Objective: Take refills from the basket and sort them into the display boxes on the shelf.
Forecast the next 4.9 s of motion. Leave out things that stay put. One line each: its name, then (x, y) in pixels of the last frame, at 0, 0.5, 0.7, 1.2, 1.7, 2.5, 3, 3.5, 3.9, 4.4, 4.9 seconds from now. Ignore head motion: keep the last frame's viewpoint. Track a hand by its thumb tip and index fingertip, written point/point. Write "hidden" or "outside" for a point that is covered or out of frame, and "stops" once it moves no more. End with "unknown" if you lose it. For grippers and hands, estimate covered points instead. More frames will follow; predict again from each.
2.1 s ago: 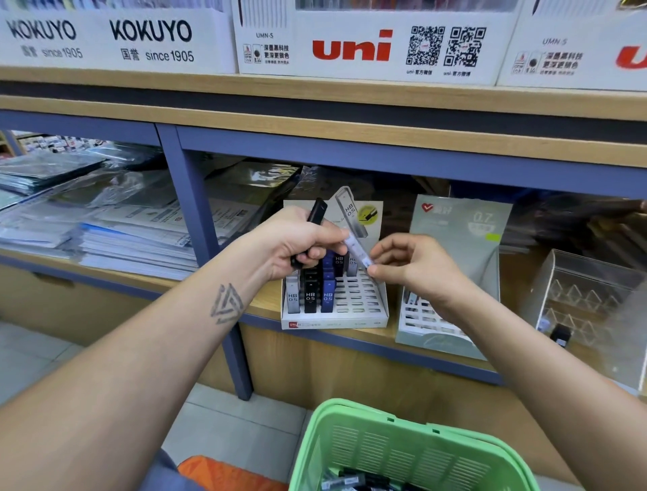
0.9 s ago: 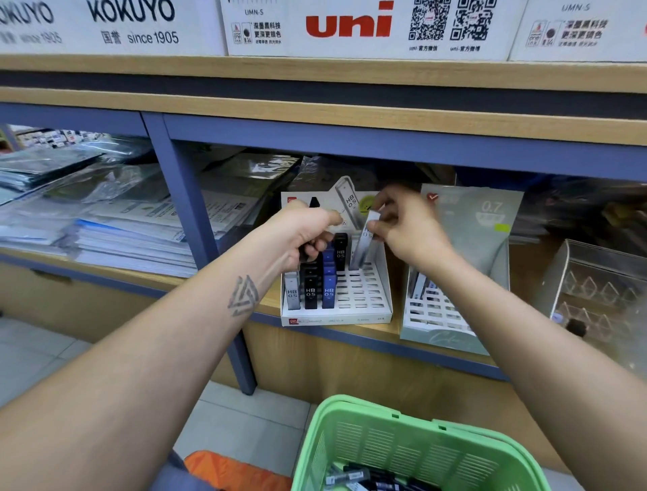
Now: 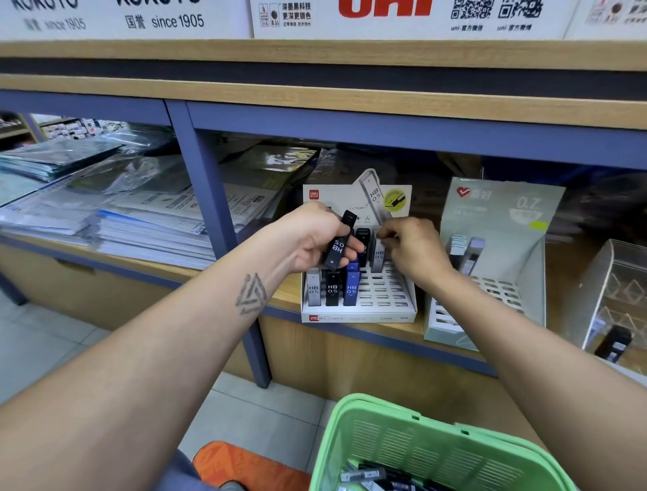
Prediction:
black HB refill case: (339, 241) (351, 201) (395, 211) (366, 248) (365, 253) stops
left hand: (340, 231)/(348, 233) (355, 196)/(354, 189) (341, 232)/(340, 224) (349, 256)/(351, 237) (349, 257)/(350, 237) (407, 454)/(408, 458) outside/(373, 462) outside/(382, 476) outside/(380, 486) outside outside
right hand: (386, 240)/(376, 236) (368, 218)/(369, 211) (410, 205)/(410, 193) (371, 237)/(366, 230) (370, 238)/(363, 234) (450, 476)/(428, 473) outside outside outside outside outside

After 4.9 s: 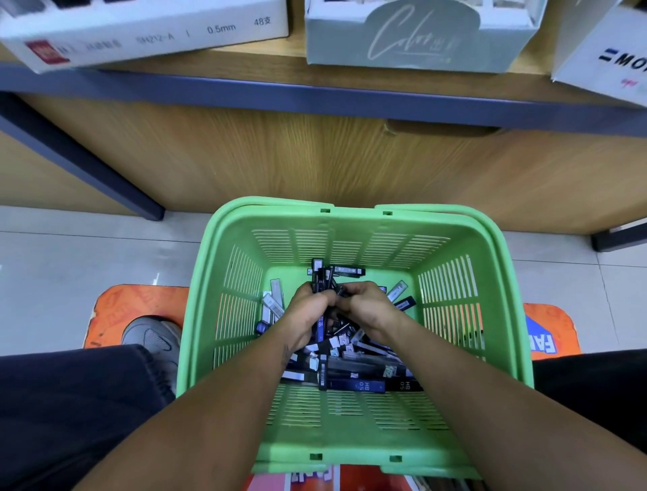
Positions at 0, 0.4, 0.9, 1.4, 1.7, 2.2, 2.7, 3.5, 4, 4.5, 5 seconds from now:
bunch of refill cases: (326, 299) (329, 297) (335, 274) (490, 128) outside outside outside outside outside outside outside
slim black refill case: hidden hidden (372, 271) (553, 126) outside outside outside outside outside outside outside
blue HB refill case: (319, 328) (322, 331) (313, 309) (380, 228) outside outside outside outside outside outside outside
left hand: (337, 301)/(327, 295) (355, 293)/(333, 293) (355, 291)/(347, 287) (506, 177)/(501, 169) outside outside outside outside outside outside outside
right hand: (330, 305)/(329, 298) (341, 317)/(337, 307) (381, 289)/(365, 269) (582, 115)/(568, 87) outside outside outside outside outside outside outside

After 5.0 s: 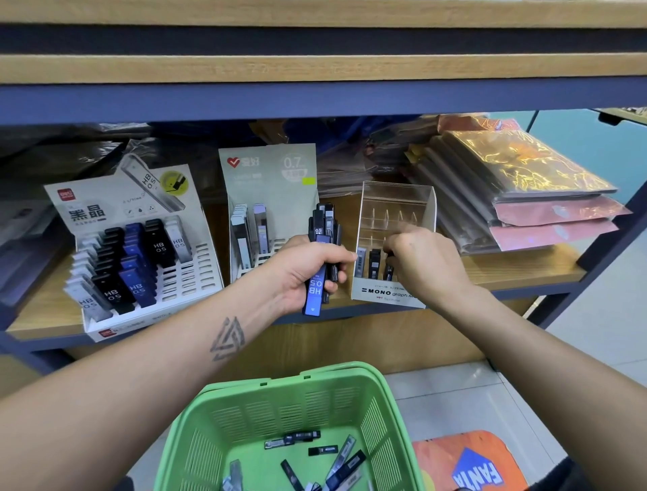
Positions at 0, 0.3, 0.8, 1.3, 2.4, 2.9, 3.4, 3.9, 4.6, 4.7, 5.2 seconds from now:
bunch of refill cases: (322, 252) (325, 255) (329, 259) (305, 243) (309, 237) (308, 238) (309, 241) (302, 258) (288, 254) (290, 253) (296, 240)
slim black refill case: hidden hidden (349, 247) (355, 246) (395, 239) (383, 226) (378, 230) hidden hidden hidden hidden
slim black refill case: hidden hidden hidden hidden hidden hidden hidden hidden (335, 250) (337, 250) (349, 242)
blue HB refill case: (315, 284) (317, 288) (316, 292) (303, 278) (306, 273) (304, 276) (304, 277) (294, 292) (280, 288) (283, 287) (291, 278)
left hand: (356, 262)/(348, 256) (359, 266)/(351, 259) (354, 273)/(359, 265) (334, 249)/(331, 245) (333, 249)/(331, 239) (333, 251)/(331, 242) (335, 253)/(332, 245) (332, 271)/(335, 263) (323, 258)/(328, 256) (323, 260)/(326, 254) (330, 257)/(320, 237)
right hand: (401, 262)/(396, 262) (395, 256)/(397, 255) (356, 245)/(355, 237) (371, 261)/(371, 245) (398, 229)/(396, 217) (388, 212)/(387, 203) (393, 217)/(384, 213) (343, 244)/(336, 241) (349, 237)/(351, 235) (351, 237)/(352, 234) (354, 255)/(349, 236)

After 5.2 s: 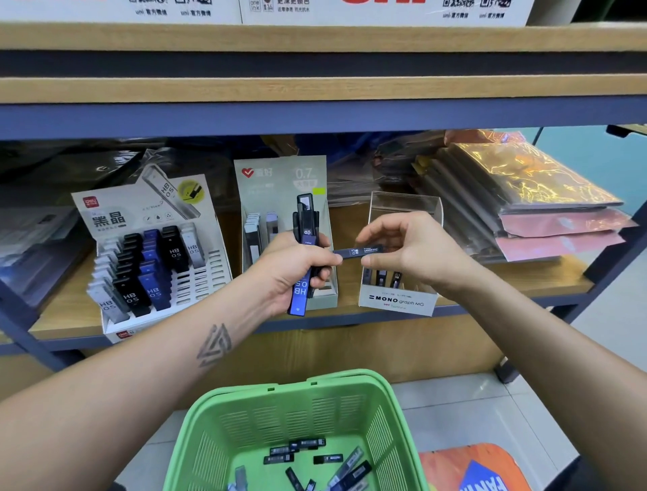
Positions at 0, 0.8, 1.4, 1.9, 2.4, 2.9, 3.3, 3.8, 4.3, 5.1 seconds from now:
bunch of refill cases: (306, 248) (316, 242) (323, 251) (323, 257) (312, 252) (313, 240) (315, 241) (329, 242) (328, 249) (345, 262)
slim black refill case: (358, 251) (391, 226) (386, 231) hidden hidden hidden hidden (387, 230) stops
slim black refill case with blue label: hidden hidden hidden hidden (354, 245) (357, 244) (360, 233) (412, 250) (401, 272) (396, 276)
blue HB refill case: (301, 284) (313, 276) (317, 286) (316, 291) (305, 285) (305, 280) (309, 279) (324, 283) (321, 289) (329, 302)
left hand: (339, 265)/(330, 245) (352, 250)/(345, 241) (358, 261)/(352, 252) (360, 276)/(363, 265) (340, 253)/(341, 254) (335, 255)/(334, 244) (341, 252)/(341, 240) (358, 254)/(354, 244) (355, 263)/(352, 256) (368, 278)/(378, 273)
right hand: (363, 263)/(358, 245) (395, 218)/(397, 207) (397, 232)/(398, 222) (340, 250)/(340, 258) (369, 235)/(367, 236) (369, 261)/(362, 235) (372, 236)/(367, 221) (421, 244)/(418, 226) (406, 269)/(404, 259) (375, 235)/(366, 224)

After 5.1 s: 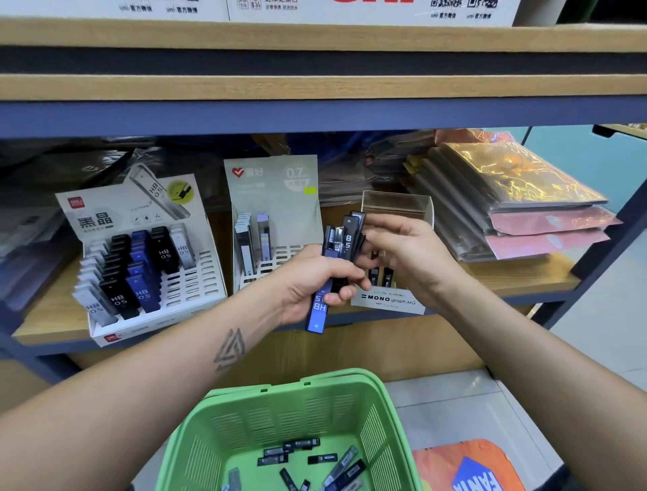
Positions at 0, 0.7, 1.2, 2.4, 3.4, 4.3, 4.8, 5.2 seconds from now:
bunch of refill cases: (337, 261) (314, 257) (320, 258) (320, 267) (173, 251) (58, 265) (69, 256) (57, 244)
slim black refill case: hidden (358, 248) (397, 255) hidden hidden hidden hidden hidden
black HB refill case: hidden hidden hidden (358, 249) (235, 236) (156, 254) stops
blue HB refill case: (320, 302) (306, 292) (309, 292) (310, 300) (211, 284) (144, 276) (160, 270) (163, 270)
left hand: (360, 277)/(369, 272) (342, 266)/(344, 263) (346, 266)/(348, 268) (349, 277)/(354, 272) (219, 248)/(211, 246) (91, 231)/(74, 254) (95, 216)/(101, 237) (76, 207)/(90, 233)
right hand: (366, 234)/(357, 223) (370, 244)/(367, 223) (403, 248)/(403, 239) (369, 237)/(366, 225) (257, 219)/(252, 205) (165, 242)/(158, 238) (150, 236)/(139, 224) (89, 307)/(102, 281)

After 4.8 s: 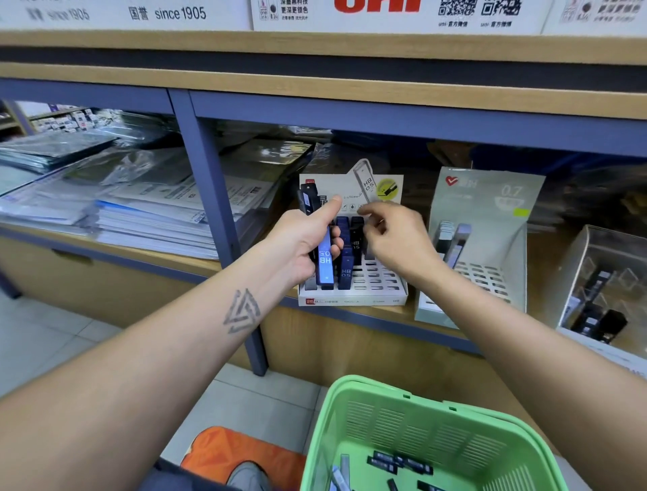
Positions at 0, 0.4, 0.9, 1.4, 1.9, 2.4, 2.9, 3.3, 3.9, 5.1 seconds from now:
bunch of refill cases: (316, 229) (315, 217) (318, 216) (328, 220) (331, 222) (345, 228) (440, 238) (551, 269) (552, 274) (554, 284)
blue HB refill case: (325, 253) (329, 254) (395, 233) (388, 227) (384, 232) (365, 231) (348, 230) stops
slim black refill case: hidden hidden hidden hidden hidden (363, 228) (508, 218) (638, 257) (646, 278) (618, 328)
left hand: (343, 200)/(342, 218) (335, 191)/(338, 214) (343, 199)/(335, 221) (343, 207)/(346, 222) (348, 211)/(349, 220) (365, 234)/(376, 231) (471, 242)/(475, 246) (577, 266)/(574, 272) (567, 273)/(570, 282) (569, 284)/(572, 293)
right hand: (369, 226)/(359, 214) (340, 276)/(345, 257) (404, 216)/(406, 202) (404, 213)/(392, 209) (404, 215)/(394, 210) (365, 202)/(364, 206) (537, 207)/(535, 197) outside outside (621, 330)/(621, 324)

